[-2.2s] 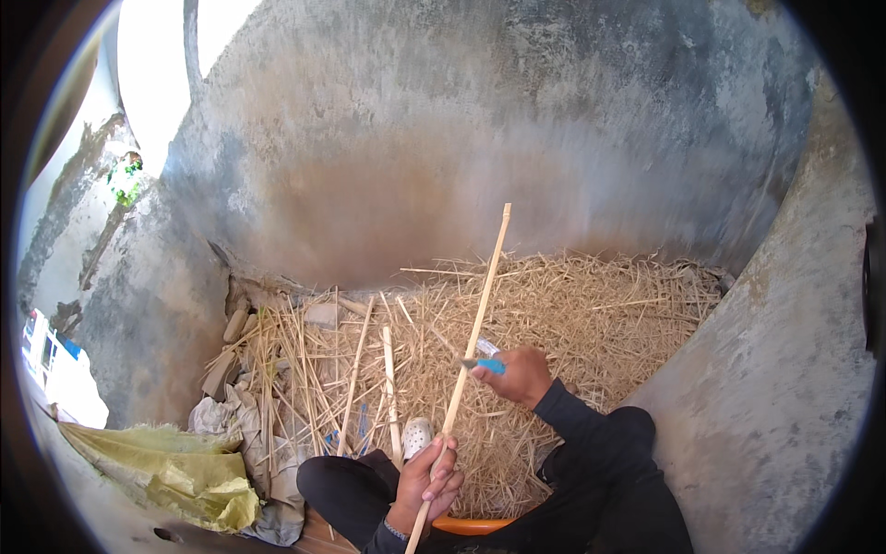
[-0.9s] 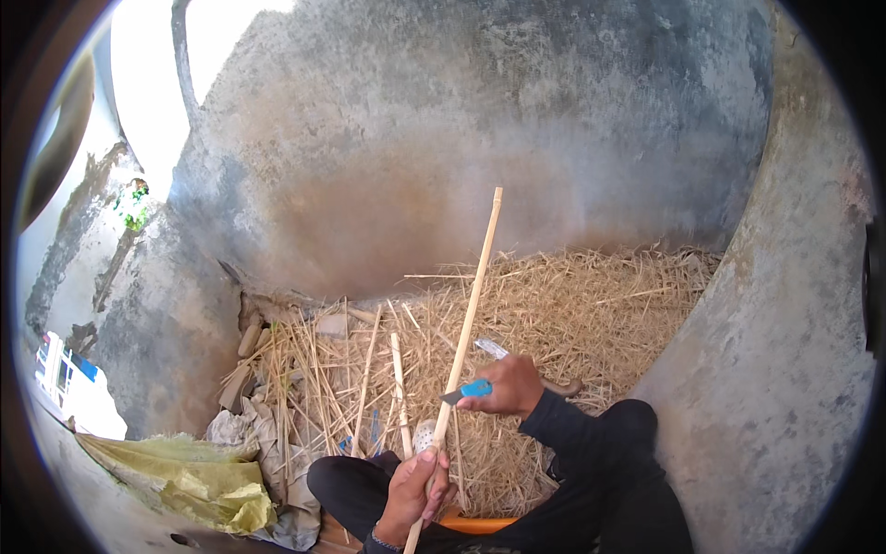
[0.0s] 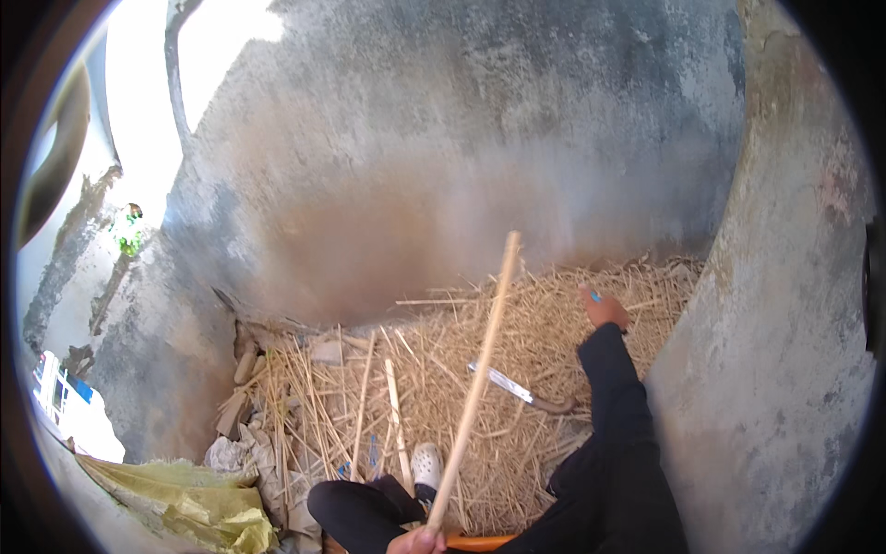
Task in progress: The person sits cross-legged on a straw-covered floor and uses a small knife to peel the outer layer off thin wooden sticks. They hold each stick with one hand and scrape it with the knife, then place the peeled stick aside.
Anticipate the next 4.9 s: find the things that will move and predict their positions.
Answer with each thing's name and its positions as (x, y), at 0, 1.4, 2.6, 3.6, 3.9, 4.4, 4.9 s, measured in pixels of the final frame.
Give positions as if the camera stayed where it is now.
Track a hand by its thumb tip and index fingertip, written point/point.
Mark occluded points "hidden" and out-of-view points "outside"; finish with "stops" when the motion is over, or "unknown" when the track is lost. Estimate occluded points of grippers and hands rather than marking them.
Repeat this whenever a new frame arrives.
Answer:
long flat wooden stick: (476, 391) (471, 389) (463, 378) (460, 383) (506, 390) (444, 380) (458, 378)
small blue-handled knife: (595, 296) (510, 338) (490, 378) (481, 391) (563, 292) (482, 378) (482, 372)
left hand: (425, 524)/(438, 544) (443, 474)/(461, 492) (441, 464)/(459, 481) (432, 480)/(448, 500) (461, 501)/(476, 524) (424, 459)/(445, 475) (440, 463)/(457, 476)
right hand: (576, 283)/(594, 308) (496, 341)/(529, 339) (475, 373)/(505, 364) (468, 395)/(487, 383) (550, 277)/(565, 305) (471, 381)/(498, 380) (469, 382)/(504, 376)

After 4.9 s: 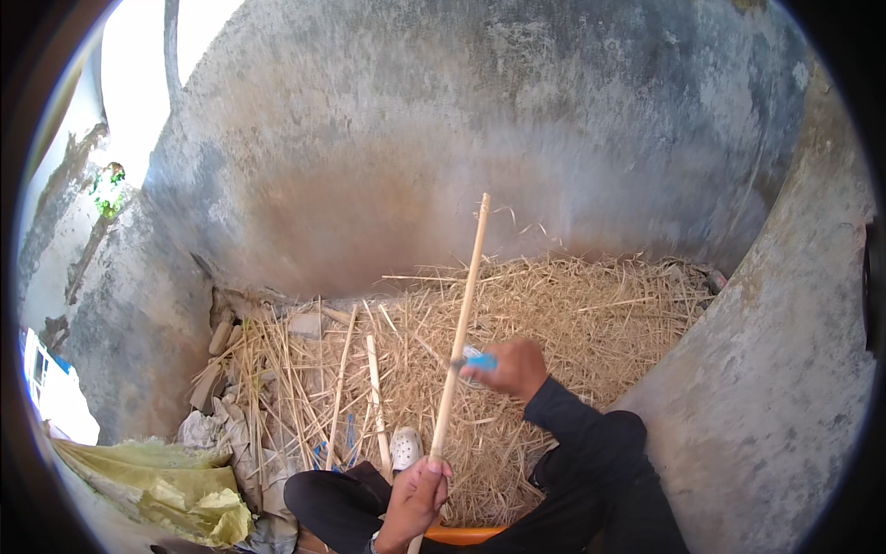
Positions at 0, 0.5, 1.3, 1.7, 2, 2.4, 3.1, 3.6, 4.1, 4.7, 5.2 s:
long flat wooden stick: (454, 368) (488, 379) (479, 376) (515, 381) (522, 392) (450, 384) (452, 385) (451, 385) (442, 392) (466, 400) (441, 391)
small blue-handled knife: (478, 361) (539, 306) (515, 325) (558, 279) (575, 262) (588, 273) (484, 358) (480, 370) (462, 399) (500, 327) (467, 389)
left hand: (433, 461)/(450, 474) (454, 491)/(466, 505) (449, 490)/(458, 509) (473, 514)/(476, 530) (477, 518)/(478, 536) (424, 507)/(435, 523) (433, 480)/(450, 484) (437, 485)/(432, 461) (433, 490)/(425, 466) (445, 506)/(439, 481) (433, 500)/(428, 478)
right hand: (464, 373)/(499, 367) (512, 303)/(537, 325) (496, 336)/(515, 346) (540, 281)/(558, 297) (557, 258)/(575, 277) (577, 265)/(587, 298) (468, 371)/(499, 373) (461, 382)/(495, 385) (449, 407)/(483, 397) (478, 342)/(506, 354) (456, 390)/(492, 382)

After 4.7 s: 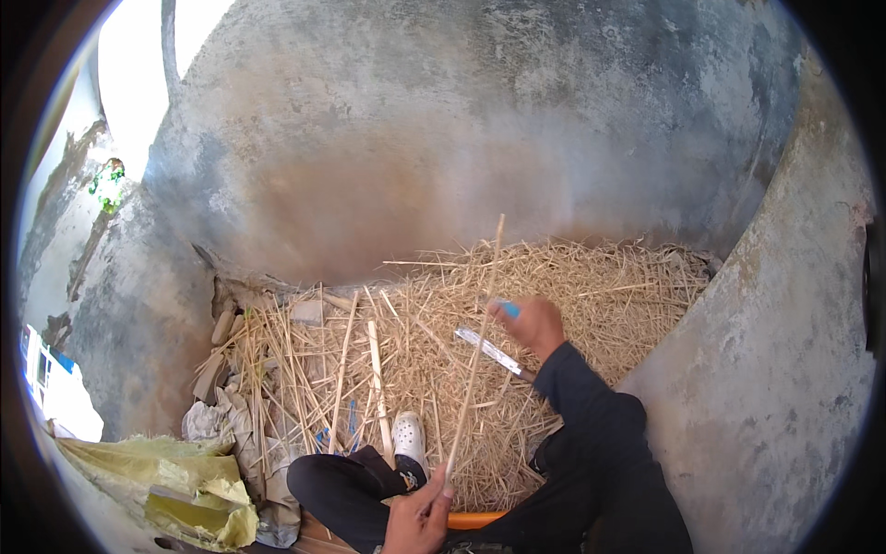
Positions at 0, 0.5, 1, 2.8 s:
long flat wooden stick: (471, 379) (446, 370) (483, 386) (457, 369)
small blue-handled knife: (505, 307) (472, 369) (526, 301) (479, 362)
left hand: (448, 486)/(443, 462) (436, 480)/(432, 458) (448, 504)/(450, 482) (445, 473)/(442, 446)
right hand: (483, 322)/(511, 336) (461, 370)/(497, 363) (498, 304)/(522, 326) (465, 368)/(497, 363)

